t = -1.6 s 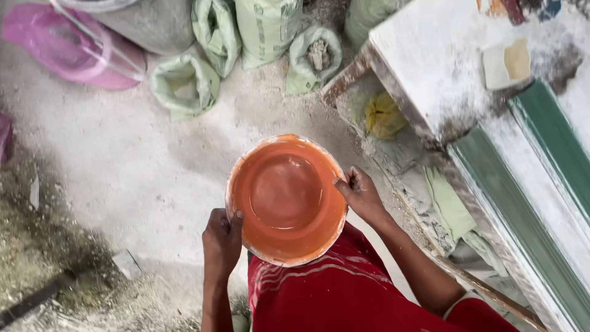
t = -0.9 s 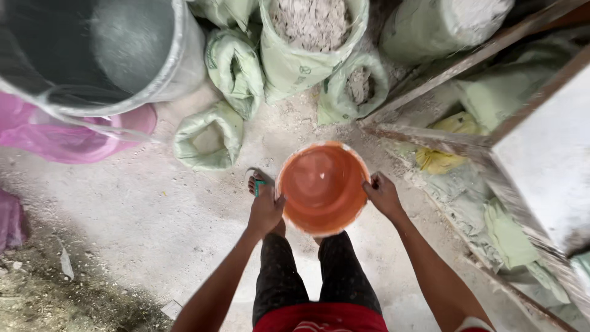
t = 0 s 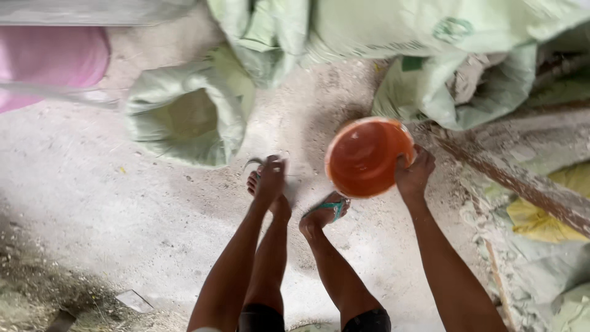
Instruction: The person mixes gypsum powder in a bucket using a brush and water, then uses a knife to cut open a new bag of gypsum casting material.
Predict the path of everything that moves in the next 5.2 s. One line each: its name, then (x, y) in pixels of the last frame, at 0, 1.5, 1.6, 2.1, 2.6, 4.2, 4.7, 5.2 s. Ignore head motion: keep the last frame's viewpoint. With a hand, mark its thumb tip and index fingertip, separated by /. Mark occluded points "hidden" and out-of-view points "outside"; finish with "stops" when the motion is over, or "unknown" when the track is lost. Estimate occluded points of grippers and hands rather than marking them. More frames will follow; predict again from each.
pale green gypsum casting bag: hidden hidden hidden hidden hidden outside (224, 210) (225, 175)
left hand: (285, 165)/(277, 159) (63, 146)/(43, 114) outside unknown
right hand: (397, 161)/(409, 153) (320, 60)/(307, 65) outside unknown

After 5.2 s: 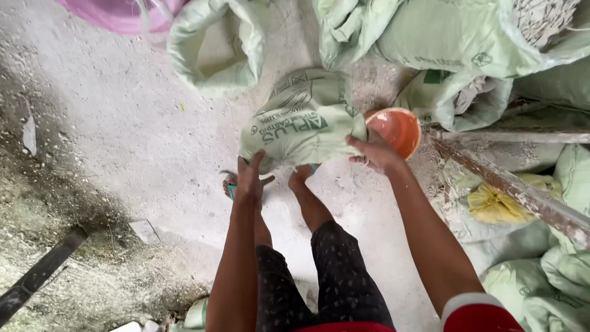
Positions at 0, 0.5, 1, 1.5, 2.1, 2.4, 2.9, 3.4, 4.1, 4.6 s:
pale green gypsum casting bag: (302, 120) (303, 120) (306, 116) (306, 124) (296, 126) (296, 123) (327, 112) (318, 98) (325, 112) (323, 98)
left hand: (268, 154)/(253, 156) (251, 159)/(230, 167) (276, 128)/(273, 137) (281, 164)/(284, 156) (285, 155)/(267, 161) (273, 147)/(257, 150) (314, 132)/(292, 127) (269, 113)/(271, 117) outside outside
right hand: (347, 143)/(360, 134) (361, 120)/(376, 122) (345, 142)/(364, 129) (372, 152)/(377, 150) (341, 154)/(354, 164) (346, 137)/(357, 147) (422, 121)/(419, 141) (384, 114)/(409, 121) (277, 136)/(292, 152) (275, 131)/(275, 148)

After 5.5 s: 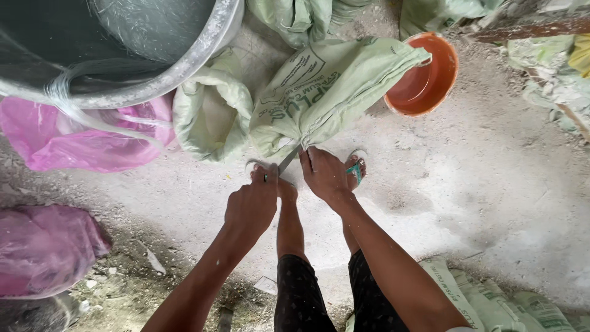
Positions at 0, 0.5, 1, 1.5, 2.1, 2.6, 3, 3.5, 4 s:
black-handled knife: (285, 163) (285, 159) (291, 159) (279, 167) (280, 181) (324, 150) (340, 164) (321, 126) (306, 108)
left hand: (268, 199)/(273, 174) (272, 196)/(272, 170) (295, 173)/(293, 160) (285, 185)/(285, 174) (282, 220)/(290, 207) (266, 185)/(257, 171) (350, 187)/(346, 180) (329, 147)/(318, 135) (313, 132)/(304, 124)
right hand: (305, 157)/(311, 171) (301, 159)/(308, 172) (304, 161)/(312, 175) (308, 164)/(316, 176) (311, 156)/(317, 163) (331, 149)/(342, 166) (346, 149)/(351, 160) (342, 136)/(335, 136) (364, 116)/(360, 130)

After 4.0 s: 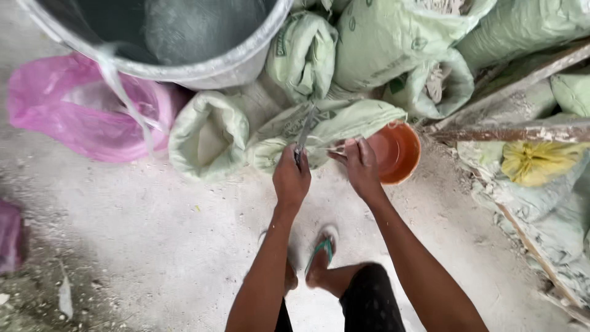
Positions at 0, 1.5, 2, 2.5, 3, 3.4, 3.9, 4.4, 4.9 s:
pale green gypsum casting bag: (318, 131) (300, 166) (303, 161) (301, 161) (302, 161) (302, 165) (302, 169) (307, 168) (307, 176)
black-handled knife: (302, 140) (325, 163) (333, 150) (330, 145) (329, 148) (339, 146) (345, 126) (351, 144) (349, 154)
left hand: (304, 158)/(298, 151) (325, 184)/(326, 176) (335, 172)/(335, 170) (331, 168)/(332, 161) (333, 171)/(332, 166) (339, 170)/(339, 165) (346, 151)/(345, 149) (353, 170)/(350, 173) (348, 182)/(348, 179)
right hand: (352, 143)/(346, 155) (348, 146)/(356, 149) (342, 149)/(350, 155) (350, 152)/(354, 137) (345, 145)/(341, 138) (357, 142)/(356, 143) (364, 149)/(367, 151) (374, 141)/(366, 146) (369, 142)/(363, 152)

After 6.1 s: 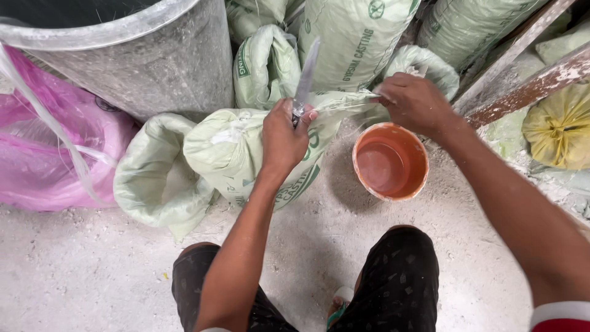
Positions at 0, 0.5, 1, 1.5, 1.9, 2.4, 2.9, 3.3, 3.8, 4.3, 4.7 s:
pale green gypsum casting bag: (258, 152) (256, 155) (256, 154) (262, 157) (260, 156) (263, 151) (267, 149) stops
black-handled knife: (303, 86) (301, 81) (301, 80) (327, 111) (327, 82) (344, 98) (352, 92) (358, 112) (367, 97) (351, 86) (351, 92)
left hand: (316, 116)/(306, 118) (310, 111)/(310, 123) (310, 109)/(302, 112) (336, 147)/(326, 133) (334, 121)/(330, 109) (348, 141)/(339, 124) (362, 132)/(350, 113) (363, 153)/(354, 138) (380, 144)/(371, 126) (359, 127)/(348, 109) (355, 131)/(346, 114)
right hand: (379, 103)/(384, 104) (336, 126)/(331, 116) (329, 118)/(337, 118) (344, 109)/(348, 116) (342, 112)/(352, 118) (361, 96)/(369, 104) (371, 91)/(373, 101) (369, 88)/(369, 102) (415, 69)/(415, 88) (380, 85)/(398, 83) (381, 99)/(386, 104)

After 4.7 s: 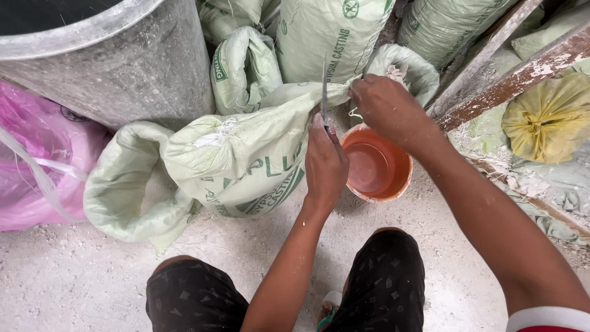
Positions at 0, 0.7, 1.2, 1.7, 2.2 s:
black-handled knife: (324, 95) (360, 86) (361, 103) (361, 106) (363, 90)
left hand: (331, 135)/(321, 117) (362, 137)/(351, 111) (357, 151)/(348, 131) (358, 151)/(353, 138) (355, 137)/(349, 124)
right hand: (358, 101)/(363, 105) (377, 93)/(384, 104) (372, 108)/(378, 107) (368, 121)/(374, 121) (405, 99)/(407, 95)

